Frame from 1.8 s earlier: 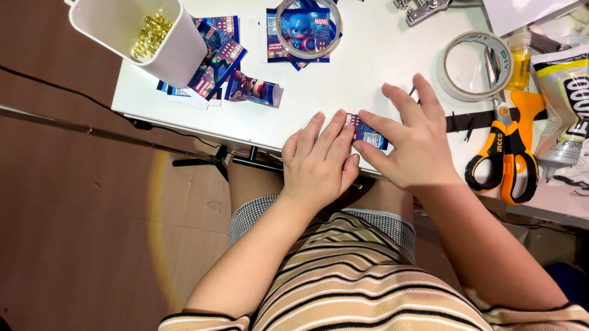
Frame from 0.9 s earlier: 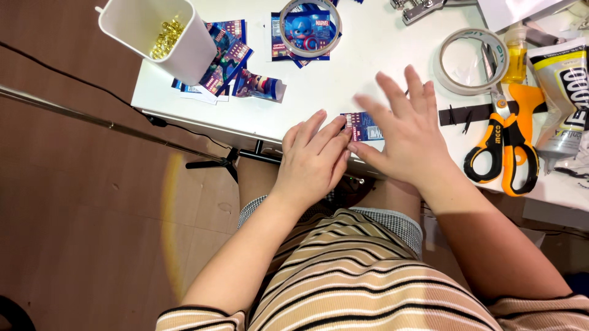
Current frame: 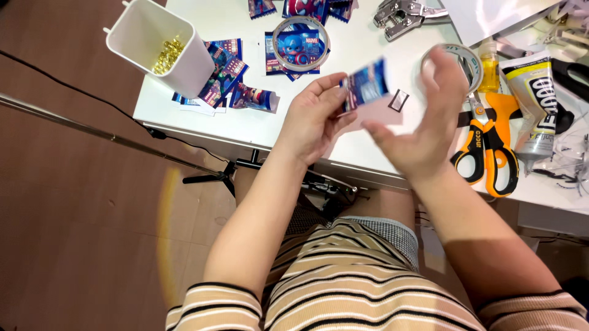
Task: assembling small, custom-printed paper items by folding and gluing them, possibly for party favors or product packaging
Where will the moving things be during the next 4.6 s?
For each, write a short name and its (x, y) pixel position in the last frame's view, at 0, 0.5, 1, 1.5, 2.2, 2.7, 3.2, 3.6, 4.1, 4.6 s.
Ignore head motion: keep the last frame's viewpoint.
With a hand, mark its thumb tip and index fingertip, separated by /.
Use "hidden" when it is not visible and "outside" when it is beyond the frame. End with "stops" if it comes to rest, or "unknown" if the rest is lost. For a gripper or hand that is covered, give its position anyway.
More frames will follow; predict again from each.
blue Marvel paper sleeve: (364, 85) (361, 95) (361, 96) (361, 95) (375, 93) (380, 90) (370, 100) (364, 101) (354, 78) (351, 77)
left hand: (342, 91)/(342, 78) (348, 80)/(358, 67) (350, 85)/(361, 73) (349, 85)/(358, 73) (351, 86)/(356, 83) (356, 93)/(358, 88) (347, 85)/(349, 92) (347, 84)/(353, 92) (329, 73)/(328, 65) (317, 63)/(337, 61)
right hand: (364, 122)/(423, 70) (335, 111)/(365, 64) (341, 107)/(363, 72) (341, 110)/(361, 79) (350, 106)/(368, 76) (354, 105)/(372, 72) (344, 114)/(360, 83) (342, 113)/(358, 86) (369, 92)/(385, 78) (362, 85)/(362, 86)

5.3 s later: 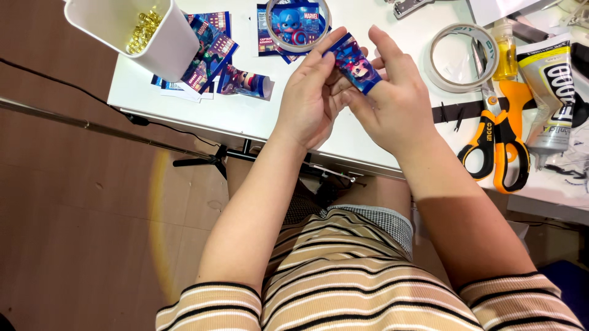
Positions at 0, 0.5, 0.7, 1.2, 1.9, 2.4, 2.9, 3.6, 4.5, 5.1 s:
blue Marvel paper sleeve: (353, 63) (384, 65) (390, 64) (386, 69) (362, 108) (368, 100) (359, 67) (351, 72) stops
small black adhesive strip: (403, 87) (403, 87) (403, 87) (403, 87) (403, 87) (403, 87) (403, 87) (407, 89) (384, 112) (373, 106)
left hand: (332, 53)/(343, 30) (356, 69)/(356, 68) (369, 84)/(365, 79) (366, 86)/(368, 76) (342, 98)/(353, 90) (348, 97)/(353, 92) (345, 91)/(345, 89) (344, 87)/(338, 66) (371, 119)/(371, 123) (365, 118)/(363, 122)
right hand: (348, 89)/(352, 71) (394, 69)/(393, 64) (384, 70)/(415, 46) (365, 84)/(375, 76) (375, 98)/(362, 90) (357, 94)/(362, 89) (413, 57)/(429, 26) (403, 96)/(418, 81) (387, 119)/(391, 94) (373, 114)/(374, 111)

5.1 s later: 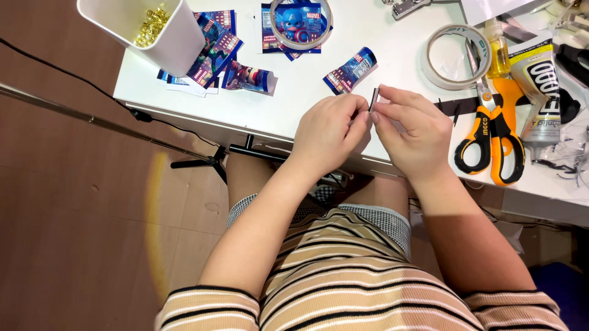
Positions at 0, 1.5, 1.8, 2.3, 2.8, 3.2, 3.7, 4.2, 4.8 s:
blue Marvel paper sleeve: (351, 72) (351, 72) (351, 72) (351, 72) (351, 72) (351, 72) (351, 72) (362, 64) (354, 85)
small black adhesive strip: (374, 99) (371, 109) (374, 117) (373, 109) (375, 112) (371, 110) (375, 113) (400, 85) (388, 102)
left hand: (366, 112)/(363, 117) (364, 123)/(368, 122) (366, 125)/(368, 124) (365, 121)/(367, 123) (361, 123)/(360, 127) (356, 123)/(357, 124) (361, 108)/(359, 113) (364, 86)/(350, 46) (349, 92)/(350, 77)
right hand: (373, 109)/(374, 106) (373, 124)/(373, 120) (375, 120)/(376, 121) (375, 116)/(377, 116) (461, 83)/(459, 88) (447, 89)/(449, 59) (378, 118)/(386, 115) (407, 92)/(412, 93) (399, 109)/(402, 111)

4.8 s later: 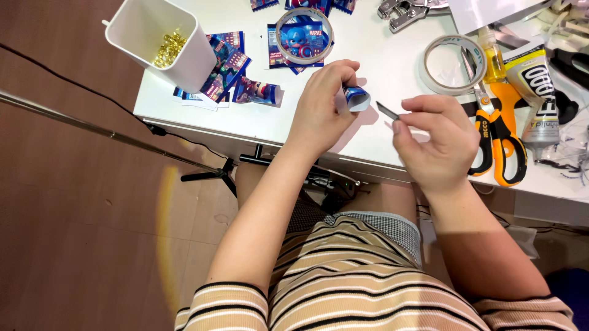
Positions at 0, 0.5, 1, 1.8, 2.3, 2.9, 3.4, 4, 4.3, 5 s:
blue Marvel paper sleeve: (355, 97) (357, 103) (353, 112) (352, 110) (352, 112) (351, 111) (350, 112) (356, 113) (382, 131) (368, 155)
small black adhesive strip: (387, 111) (364, 115) (355, 115) (355, 115) hidden hidden hidden hidden hidden hidden
left hand: (351, 103)/(351, 89) (341, 106)/(360, 87) (358, 112)/(364, 106) (363, 112)/(361, 103) (360, 117)/(364, 106) (364, 115)/(362, 108) (366, 111)/(360, 106) (355, 118)/(368, 96) (362, 145)/(361, 133) (344, 152)/(351, 148)
right hand: (399, 117)/(402, 118) (374, 115)/(375, 120) (363, 113)/(359, 113) (364, 128)/(357, 116) (367, 126)/(359, 114) (367, 129)/(355, 117) (367, 133)/(357, 120) (363, 129)/(364, 116) (376, 145)/(370, 123) (371, 162)/(381, 157)

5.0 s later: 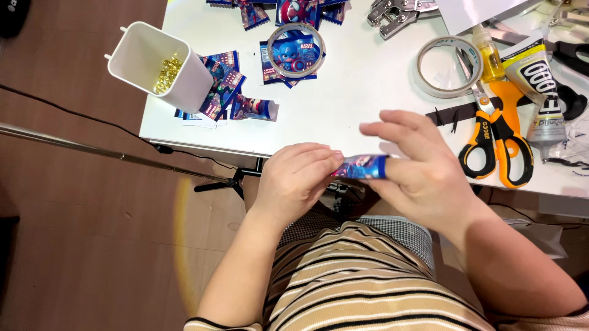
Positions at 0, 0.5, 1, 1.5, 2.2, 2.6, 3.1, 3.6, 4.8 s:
blue Marvel paper sleeve: (359, 167) (357, 197) (373, 207) (364, 201) (372, 241) (379, 212) (371, 199) (370, 192) (374, 215)
small black adhesive strip: hidden hidden hidden hidden hidden (378, 212) (372, 199) hidden hidden
E6000 glue tube: (537, 91) (537, 91) (537, 91) (537, 91) (537, 91) (537, 91) (554, 65) hidden (499, 206)
left hand: (335, 166)/(341, 162) (337, 188)/(347, 178) (350, 209)/(349, 196) (345, 199)/(345, 187) (359, 244)/(368, 216) (374, 227)/(382, 203) (374, 226)/(372, 176) (377, 205)/(364, 177) (384, 239)/(370, 195)
right hand: (361, 175)/(372, 169) (375, 230)/(380, 220) (367, 230)/(370, 206) (357, 234)/(355, 192) (369, 251)/(366, 223) (482, 136)/(487, 99) (546, 83)/(562, 83) unknown

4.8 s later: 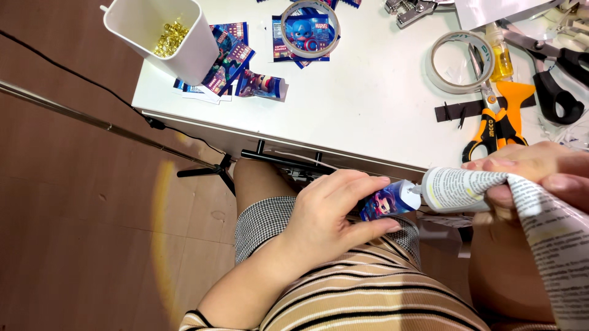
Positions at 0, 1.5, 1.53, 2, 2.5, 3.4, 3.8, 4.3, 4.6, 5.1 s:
blue Marvel paper sleeve: (388, 201) (409, 222) (408, 222) (412, 212) (415, 219) (391, 197) (376, 191) (383, 188) (383, 186) (390, 191)
E6000 glue tube: (515, 198) (542, 239) (545, 239) (533, 236) (528, 269) (526, 243) (500, 218) (514, 200) (496, 196) (508, 187)
left hand: (397, 226)/(386, 180) (412, 255)/(402, 206) (413, 254)/(401, 206) (433, 232)/(421, 196) (438, 202)/(412, 192) (404, 175)/(372, 185) (383, 167)/(358, 182) (384, 167)/(362, 173) (378, 169)/(362, 169) (380, 182)/(375, 175)
right hand: (532, 178)/(482, 162) (553, 228)/(512, 197) (577, 237)/(516, 200) (541, 255)/(518, 214) (565, 288)/(525, 230) (522, 246)/(498, 211) (479, 201)/(451, 185) (480, 178)/(513, 181) (477, 181)/(466, 180) (462, 185)/(462, 182)

